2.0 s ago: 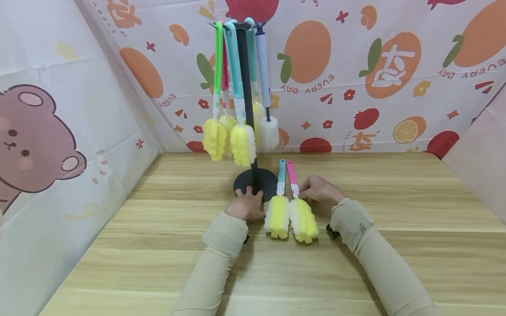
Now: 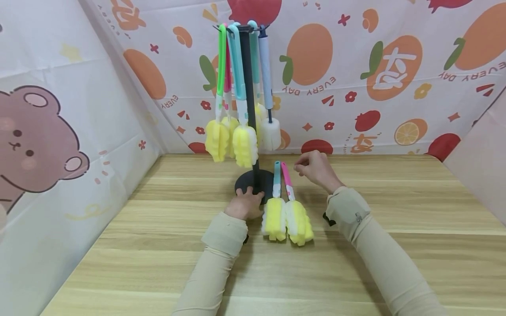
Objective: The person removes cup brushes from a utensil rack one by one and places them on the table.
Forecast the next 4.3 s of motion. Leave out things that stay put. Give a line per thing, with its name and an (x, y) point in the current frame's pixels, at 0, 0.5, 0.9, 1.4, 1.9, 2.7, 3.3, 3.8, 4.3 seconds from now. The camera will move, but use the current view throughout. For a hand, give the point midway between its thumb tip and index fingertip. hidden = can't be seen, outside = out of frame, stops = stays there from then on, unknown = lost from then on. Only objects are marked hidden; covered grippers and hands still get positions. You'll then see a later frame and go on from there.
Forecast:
right hand: (281, 167) (280, 157) (276, 150) (272, 140) (267, 134) (255, 126) (241, 121) (235, 118) (227, 116)

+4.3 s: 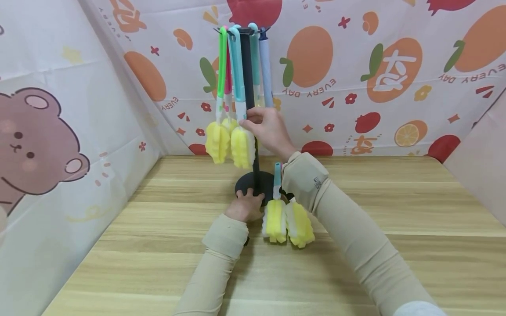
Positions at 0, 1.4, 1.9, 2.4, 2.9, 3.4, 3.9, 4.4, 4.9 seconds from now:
teal-handled yellow sponge brush: (240, 102) (239, 100) (239, 102) (248, 108) (256, 110) (265, 110) (275, 110) (282, 114) (287, 119)
right hand: (228, 118) (226, 120) (226, 123) (235, 128) (243, 127) (249, 127) (259, 128) (267, 131) (272, 134)

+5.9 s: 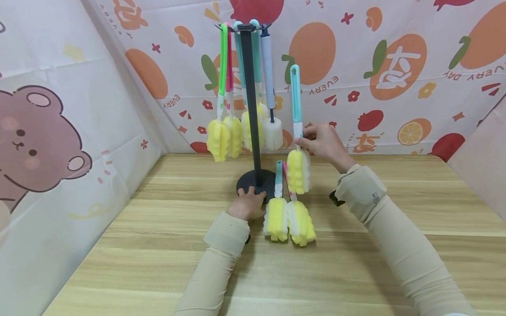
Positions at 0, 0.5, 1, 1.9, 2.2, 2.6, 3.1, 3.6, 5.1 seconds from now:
teal-handled yellow sponge brush: (298, 128) (300, 134) (303, 142) (307, 154) (308, 158) (309, 162) (311, 169) (312, 174) (310, 186)
right hand: (283, 139) (286, 145) (289, 151) (293, 161) (295, 164) (297, 167) (298, 173) (299, 177) (295, 188)

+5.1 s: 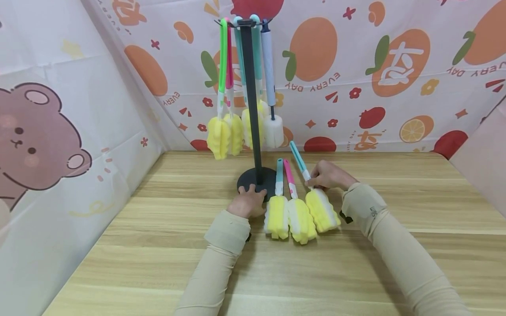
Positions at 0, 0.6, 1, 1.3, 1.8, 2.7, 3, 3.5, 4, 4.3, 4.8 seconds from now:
right hand: (296, 186) (296, 190) (297, 188) (297, 188) (298, 188) (299, 181) (297, 173) (295, 161) (292, 149) (292, 146) (292, 137)

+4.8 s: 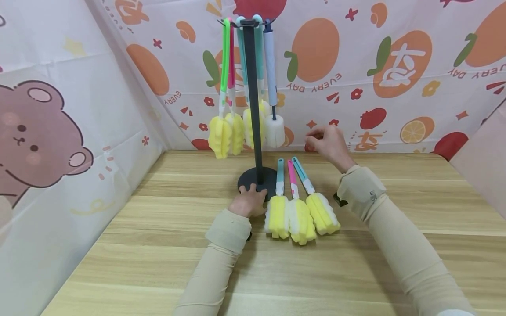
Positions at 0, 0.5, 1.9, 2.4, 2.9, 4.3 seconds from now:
right hand: (293, 137) (289, 132) (276, 119) (274, 111) (272, 106) (257, 97)

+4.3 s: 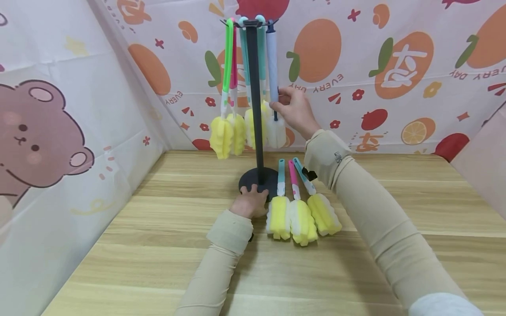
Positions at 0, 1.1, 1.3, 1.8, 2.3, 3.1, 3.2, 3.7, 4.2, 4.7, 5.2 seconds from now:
pale blue-handled white sponge brush: (274, 87) (274, 89) (276, 89) (277, 90) (279, 90) (284, 89) (285, 90) (288, 93) (292, 97) (296, 100) (295, 108)
right hand: (259, 97) (261, 102) (261, 103) (262, 103) (264, 103) (268, 102) (269, 103) (275, 106) (278, 110) (281, 113) (282, 119)

